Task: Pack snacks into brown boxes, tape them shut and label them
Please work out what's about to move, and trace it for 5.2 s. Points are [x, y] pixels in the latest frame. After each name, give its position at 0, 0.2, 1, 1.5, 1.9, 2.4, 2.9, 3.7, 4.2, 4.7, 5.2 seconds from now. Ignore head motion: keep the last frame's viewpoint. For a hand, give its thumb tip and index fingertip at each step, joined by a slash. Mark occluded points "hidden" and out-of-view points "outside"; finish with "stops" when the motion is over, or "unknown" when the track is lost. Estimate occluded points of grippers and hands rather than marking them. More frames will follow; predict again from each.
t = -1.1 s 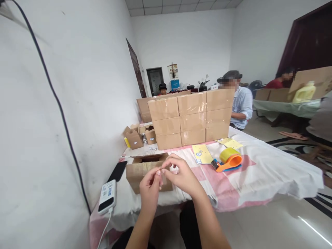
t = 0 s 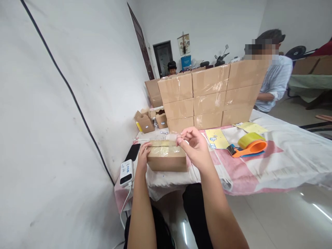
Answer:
strip of clear tape: [169, 140] [161, 136] [149, 143] [147, 142] [149, 147] [149, 145] [151, 147] [151, 148] [150, 147] [150, 147] hidden
left hand: [149, 151]/[151, 144] [149, 150]/[152, 145] [152, 152]/[149, 143] [152, 151]/[151, 143] [147, 149]/[148, 149] [144, 150]/[145, 156] [148, 150]/[150, 155] [149, 152]/[149, 156] [150, 150]/[149, 157] [149, 150]/[145, 155] [149, 150]/[148, 150]
right hand: [178, 139]/[183, 137] [163, 125]/[166, 125] [146, 144]/[148, 135] [146, 144]/[148, 136] [147, 142]/[150, 136] [151, 140]/[149, 130] [156, 145]/[153, 136] [154, 142]/[153, 140] [152, 143]/[153, 139] [151, 144]/[154, 138] [148, 145]/[154, 139]

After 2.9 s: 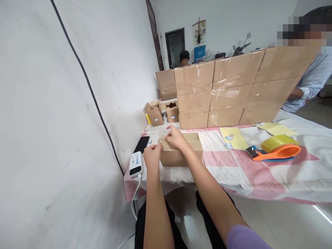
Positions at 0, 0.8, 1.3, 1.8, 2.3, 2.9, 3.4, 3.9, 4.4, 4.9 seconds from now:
brown cardboard box: [180, 150] [180, 150] [180, 150] [179, 151] [178, 150] [185, 147] [186, 144] [189, 144] stops
small white and blue label sticker: hidden hidden hidden hidden hidden hidden [235, 134] [232, 136] [220, 146] [218, 140]
left hand: [161, 144]/[162, 149] [161, 145]/[161, 150] [162, 144]/[161, 151] [161, 144]/[156, 148] [161, 144]/[160, 144] [165, 143]/[163, 143] [163, 144]/[161, 142] [169, 142]/[165, 142] [169, 146]/[165, 145] [168, 146]/[165, 143]
right hand: [168, 139]/[165, 129] [166, 136]/[164, 133] [163, 137]/[165, 133] [163, 138]/[166, 132] [160, 139]/[166, 133] [223, 126]/[219, 122] [238, 141]/[229, 139] [236, 134]/[232, 129] [224, 144]/[219, 141] [221, 138]/[220, 139]

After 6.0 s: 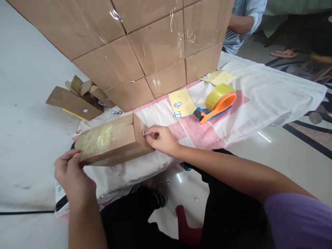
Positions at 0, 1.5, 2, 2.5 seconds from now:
brown cardboard box: [114, 140] [319, 14] [251, 48] [224, 14]
right hand: [148, 138]/[145, 139] [293, 72]/outside [250, 58]/[273, 38] [185, 38]/[188, 24]

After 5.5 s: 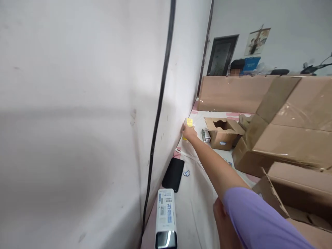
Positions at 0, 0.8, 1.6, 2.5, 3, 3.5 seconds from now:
brown cardboard box: [293, 204] [293, 204] [285, 208] [287, 210] [283, 212] [287, 216]
yellow snack box: [188, 127] outside [315, 218] outside outside outside
right hand: [184, 132]/[185, 128] outside outside/[322, 214] outside outside outside

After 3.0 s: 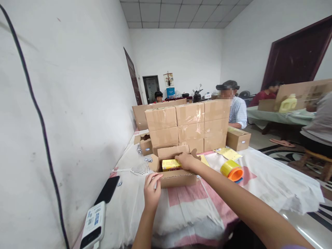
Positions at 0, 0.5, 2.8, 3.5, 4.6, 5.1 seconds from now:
brown cardboard box: [175, 172] [176, 172] [172, 181] [170, 184] [171, 183] [174, 184]
left hand: [157, 179]/[163, 175] [160, 183]/[166, 178] [161, 177]/[159, 164] [163, 175]/[160, 173] [161, 176]/[159, 169] [159, 174]/[157, 170]
right hand: [182, 164]/[177, 162] [186, 167]/[179, 164] [198, 163]/[192, 155] [192, 168]/[190, 166] [195, 170]/[191, 164] [230, 168]/[230, 169]

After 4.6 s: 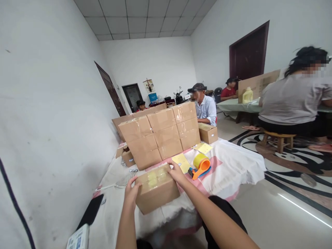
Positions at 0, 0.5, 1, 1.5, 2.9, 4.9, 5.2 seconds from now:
orange and blue tape dispenser with yellowish roll: [200, 166] [196, 167] [199, 166] [199, 167] [184, 171] [193, 171] [194, 172]
left hand: [140, 184]/[138, 178] [138, 182]/[138, 179] [146, 185]/[146, 183] [162, 192]/[160, 180] [174, 179]/[175, 177] [195, 183]/[195, 185] [200, 187]/[198, 189]
right hand: [168, 170]/[166, 166] [197, 161]/[198, 162] [198, 164]/[199, 167] [195, 163]/[199, 168] [187, 158]/[185, 167] [188, 162]/[191, 168] [189, 162]/[189, 161]

